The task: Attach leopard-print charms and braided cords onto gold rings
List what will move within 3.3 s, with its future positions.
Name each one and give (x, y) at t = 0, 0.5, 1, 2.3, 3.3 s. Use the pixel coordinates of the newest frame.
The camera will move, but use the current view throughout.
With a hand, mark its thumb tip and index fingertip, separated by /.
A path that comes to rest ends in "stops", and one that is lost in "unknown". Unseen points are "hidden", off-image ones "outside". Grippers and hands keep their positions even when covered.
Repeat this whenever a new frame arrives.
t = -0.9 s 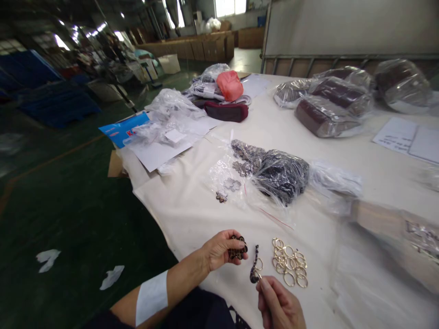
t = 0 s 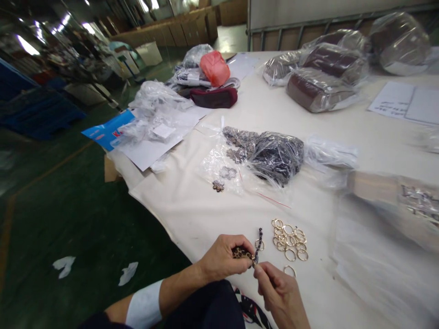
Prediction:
gold ring: (254, 262) (255, 258) (257, 266) (263, 259) (290, 277)
dark braided cord: (259, 245) (261, 241) (260, 249) (263, 256) hidden
leopard-print charm: (240, 253) (242, 251) (248, 259) hidden hidden
left hand: (249, 264)/(255, 258) (252, 259)/(259, 257) (251, 265)/(268, 259) (262, 258)/(263, 253) (292, 286)/(292, 277)
right hand: (255, 266)/(255, 284) (256, 257)/(255, 275) (260, 262)/(262, 280) (261, 259)/(258, 278) (289, 286)/(279, 288)

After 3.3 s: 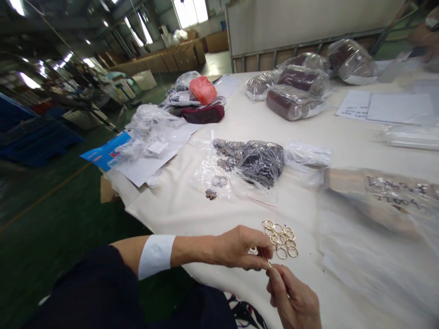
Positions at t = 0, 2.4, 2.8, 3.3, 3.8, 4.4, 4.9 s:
clear bag of leopard-print charms: (224, 159) (227, 160) (233, 162) (219, 161) (218, 169) (212, 158) (213, 157)
left hand: (269, 271)/(270, 264) (210, 136)/(210, 138) (216, 140)/(216, 141) (202, 130)/(203, 133) (195, 127)/(196, 130) (205, 176)/(209, 173) (205, 178)/(208, 178)
right hand: (269, 273)/(263, 278) (238, 159)/(238, 156) (243, 142)/(245, 145) (238, 137)/(243, 139) (235, 129)/(240, 130) (220, 186)/(223, 182) (220, 188)/(218, 184)

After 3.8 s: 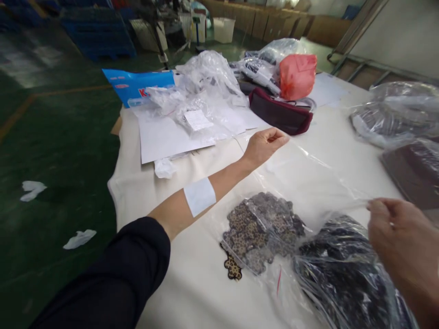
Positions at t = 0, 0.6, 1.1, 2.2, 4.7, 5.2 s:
clear bag of leopard-print charms: (266, 222) (274, 206) (278, 206) (270, 214) stops
left hand: (286, 138)/(283, 142) (245, 227)/(252, 223) (241, 227)/(245, 229) outside unknown
right hand: (375, 203)/(370, 203) (259, 267)/(262, 248) (264, 287)/(261, 267) unknown

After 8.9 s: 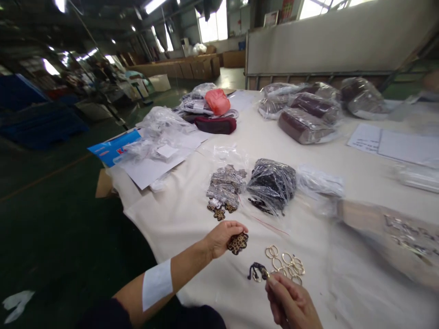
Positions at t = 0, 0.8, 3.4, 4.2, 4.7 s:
gold ring: (267, 276) (280, 300) hidden hidden hidden
dark braided cord: (257, 270) (284, 293) hidden hidden hidden
leopard-print charm: (237, 242) (266, 317) hidden hidden hidden
gold ring: hidden hidden (282, 265) (309, 288) (319, 318)
left hand: (244, 228)/(246, 232) (290, 311)/(277, 299) (282, 270)/(286, 269) (309, 286)/(307, 290) (323, 321)/(320, 322)
right hand: (270, 276)/(268, 299) (282, 305)/outside unknown

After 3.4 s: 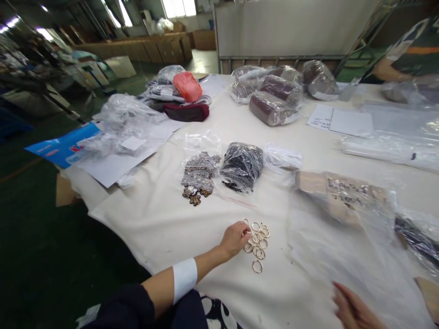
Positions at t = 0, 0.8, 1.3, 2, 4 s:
gold ring: (249, 232) (264, 244) (268, 263) (259, 261) (252, 226)
left hand: (249, 236)/(252, 235) (264, 242)/(263, 245) (269, 264)/(269, 266) (260, 260)/(259, 255) (222, 192)/(222, 191)

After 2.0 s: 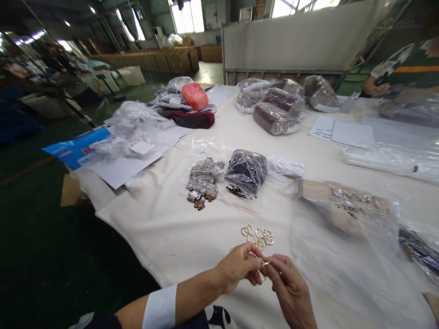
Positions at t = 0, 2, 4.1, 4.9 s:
gold ring: (265, 265) (257, 231) (241, 244) (247, 254)
dark braided cord: hidden (235, 194) (230, 237) (243, 244)
leopard-print charm: (199, 204) (199, 204) (213, 222) (228, 269)
left hand: (265, 264)/(264, 259) (228, 196)/(228, 195) (214, 206)/(217, 214) (240, 254)/(245, 255)
right hand: (268, 268)/(263, 260) (258, 231)/(258, 246) (242, 242)/(241, 260) (247, 254)/(247, 272)

